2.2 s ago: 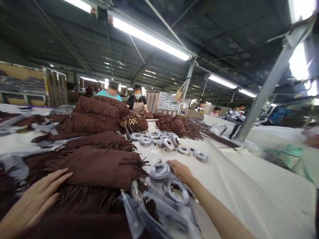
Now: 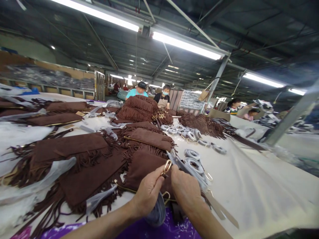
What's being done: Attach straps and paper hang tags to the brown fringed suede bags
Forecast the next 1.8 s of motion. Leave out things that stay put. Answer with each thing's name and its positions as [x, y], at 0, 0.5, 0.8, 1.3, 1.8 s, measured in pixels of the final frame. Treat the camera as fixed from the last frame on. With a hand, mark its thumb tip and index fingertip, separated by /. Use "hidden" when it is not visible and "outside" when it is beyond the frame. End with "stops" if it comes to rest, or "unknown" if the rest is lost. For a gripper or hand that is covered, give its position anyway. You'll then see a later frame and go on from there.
left hand: [164, 177]/[170, 165] [167, 178]/[174, 172] [161, 173]/[168, 169] [164, 179]/[167, 176] [167, 176]/[170, 182]
right hand: [177, 174]/[173, 175] [174, 179]/[170, 177] [175, 185]/[171, 194] [178, 188]/[176, 196] [172, 185]/[167, 187]

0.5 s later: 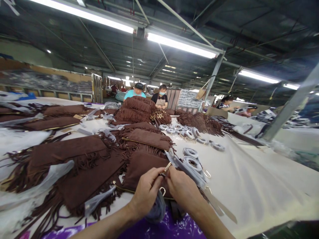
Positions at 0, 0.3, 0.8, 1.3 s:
left hand: [164, 177]/[171, 171] [159, 172]/[165, 169] [161, 178]/[165, 175] [164, 175]/[167, 181]
right hand: [171, 177]/[168, 176] [172, 184]/[168, 193] [176, 186]/[174, 194] [170, 184]/[165, 186]

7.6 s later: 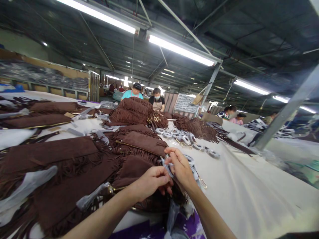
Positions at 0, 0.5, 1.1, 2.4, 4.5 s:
brown fringed suede bag: [137, 173] [136, 174] [138, 176] [141, 177] [151, 187]
coiled plastic-wrapped strap with gold clasps: [174, 227] [174, 222] [176, 235] outside [155, 199]
left hand: [175, 181]/[170, 183] [174, 181]/[171, 184] [176, 180]/[171, 183] [169, 191]/[171, 198] [155, 184]/[156, 189]
right hand: [171, 151]/[166, 150] [183, 158]/[178, 163] [179, 178]/[178, 175] [178, 191]/[177, 191] [150, 170]/[151, 168]

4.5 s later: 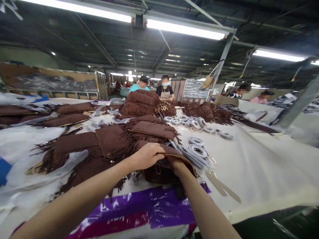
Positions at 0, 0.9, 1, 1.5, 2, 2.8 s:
brown fringed suede bag: [160, 161] [160, 161] [159, 161] [161, 161] [166, 169] [169, 172]
left hand: [163, 156]/[164, 160] [132, 170]/[131, 174] [130, 168]/[128, 173] [128, 162]/[129, 163] [132, 199]/[137, 185] [133, 192]/[136, 185]
right hand: [159, 148]/[160, 148] [165, 189]/[157, 190] [188, 183]/[179, 179] [202, 175]/[201, 178] [170, 192]/[166, 188] [137, 194]/[138, 194]

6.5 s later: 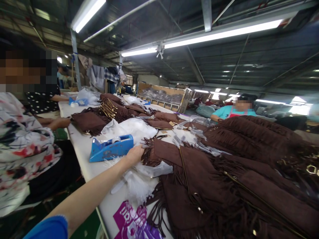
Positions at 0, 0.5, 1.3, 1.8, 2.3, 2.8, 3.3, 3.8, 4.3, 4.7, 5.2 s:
brown fringed suede bag: [279, 209] [279, 209] [279, 209] [279, 209] [279, 209] outside outside outside outside outside outside
left hand: [142, 155]/[144, 157] [143, 141]/[144, 142] unknown

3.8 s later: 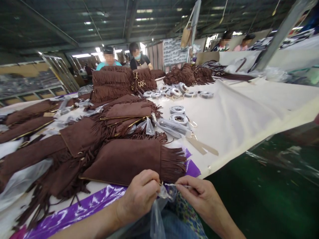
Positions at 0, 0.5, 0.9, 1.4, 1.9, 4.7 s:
brown fringed suede bag: [131, 161] [129, 161] [130, 162] [130, 163] [129, 162] [123, 158]
left hand: [157, 186]/[159, 197] [157, 187]/[158, 197] [155, 197]/[159, 198] [154, 187]/[159, 190] [154, 187]/[157, 191] [155, 173]/[160, 168]
right hand: [176, 185]/[176, 193] [172, 185]/[171, 193] [167, 188]/[167, 198] [164, 190]/[161, 195] [164, 190]/[161, 195] unknown

